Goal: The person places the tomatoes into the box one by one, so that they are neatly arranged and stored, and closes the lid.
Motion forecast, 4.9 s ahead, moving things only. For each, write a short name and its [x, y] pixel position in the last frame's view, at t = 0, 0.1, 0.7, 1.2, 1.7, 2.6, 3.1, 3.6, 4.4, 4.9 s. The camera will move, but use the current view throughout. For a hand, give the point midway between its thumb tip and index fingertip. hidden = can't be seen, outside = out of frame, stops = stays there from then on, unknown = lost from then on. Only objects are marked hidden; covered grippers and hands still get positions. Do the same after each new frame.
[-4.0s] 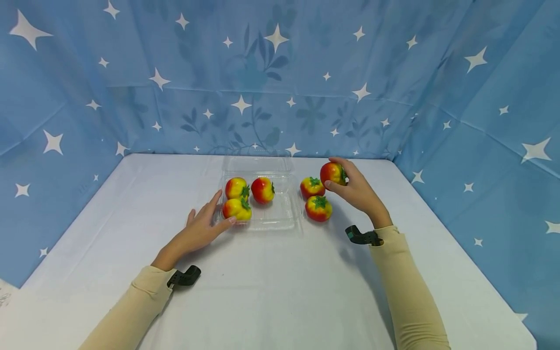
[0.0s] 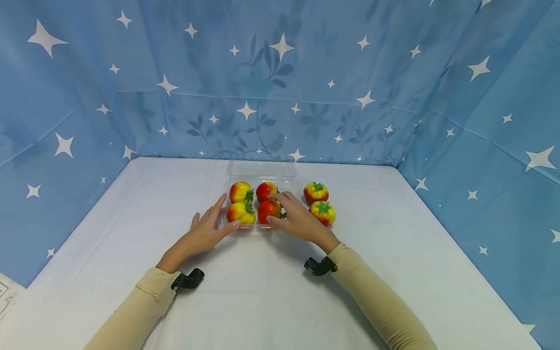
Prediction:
red and yellow tomato: [316, 193] [316, 193] [316, 193] [316, 193] [316, 193] [316, 193] [316, 193] [316, 193] [319, 191] [331, 180]
right hand: [271, 209] [272, 209] [268, 211] [269, 210] [277, 200] [330, 175] [331, 184] [327, 191] [332, 191] [344, 177]

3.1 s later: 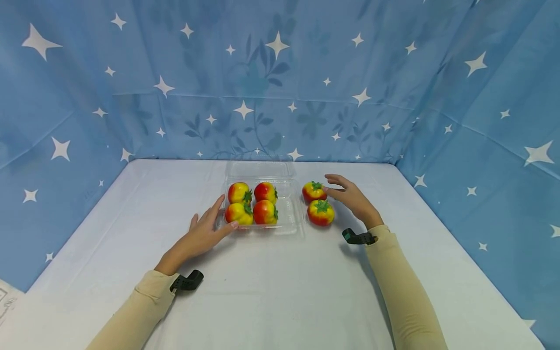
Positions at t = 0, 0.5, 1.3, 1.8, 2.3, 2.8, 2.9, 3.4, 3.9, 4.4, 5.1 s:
red and yellow tomato: [314, 192] [314, 192] [317, 190] [329, 179] [326, 169] [317, 170] [316, 170] [310, 172] [303, 176] [292, 182] [286, 188]
right hand: [329, 183] [325, 190] [330, 190] [342, 176] [340, 165] [333, 165] [331, 164] [322, 163] [310, 170] [299, 181] [293, 186]

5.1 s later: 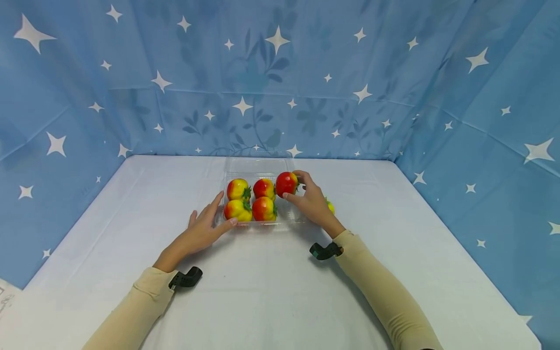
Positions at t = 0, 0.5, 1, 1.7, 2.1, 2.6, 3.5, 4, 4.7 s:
right hand: [292, 184] [289, 188] [290, 189] [290, 189] [295, 182] [307, 178] [312, 200] [315, 210] [318, 200]

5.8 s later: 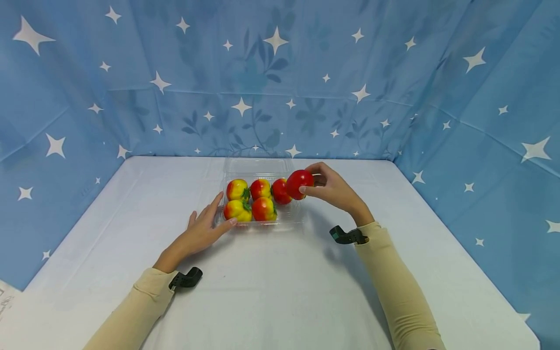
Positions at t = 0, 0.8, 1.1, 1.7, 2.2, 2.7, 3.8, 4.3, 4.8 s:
red and yellow tomato: [299, 185] [289, 201] [288, 204] [287, 207] stops
right hand: [307, 181] [295, 199] [294, 203] [292, 207] [292, 208] [292, 206] [300, 180] stops

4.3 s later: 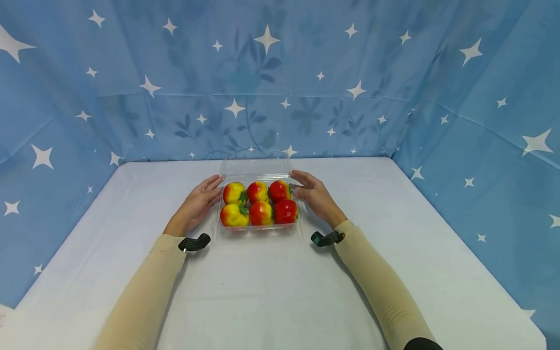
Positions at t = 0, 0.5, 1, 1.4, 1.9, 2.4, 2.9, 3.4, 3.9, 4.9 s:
left hand: [222, 182] [221, 181] [223, 180] [223, 181] [221, 187] [221, 192] [218, 212] [219, 220] stops
right hand: [297, 181] [299, 180] [301, 179] [300, 179] [301, 184] [301, 183] [299, 184] [298, 184] [298, 183] [309, 211]

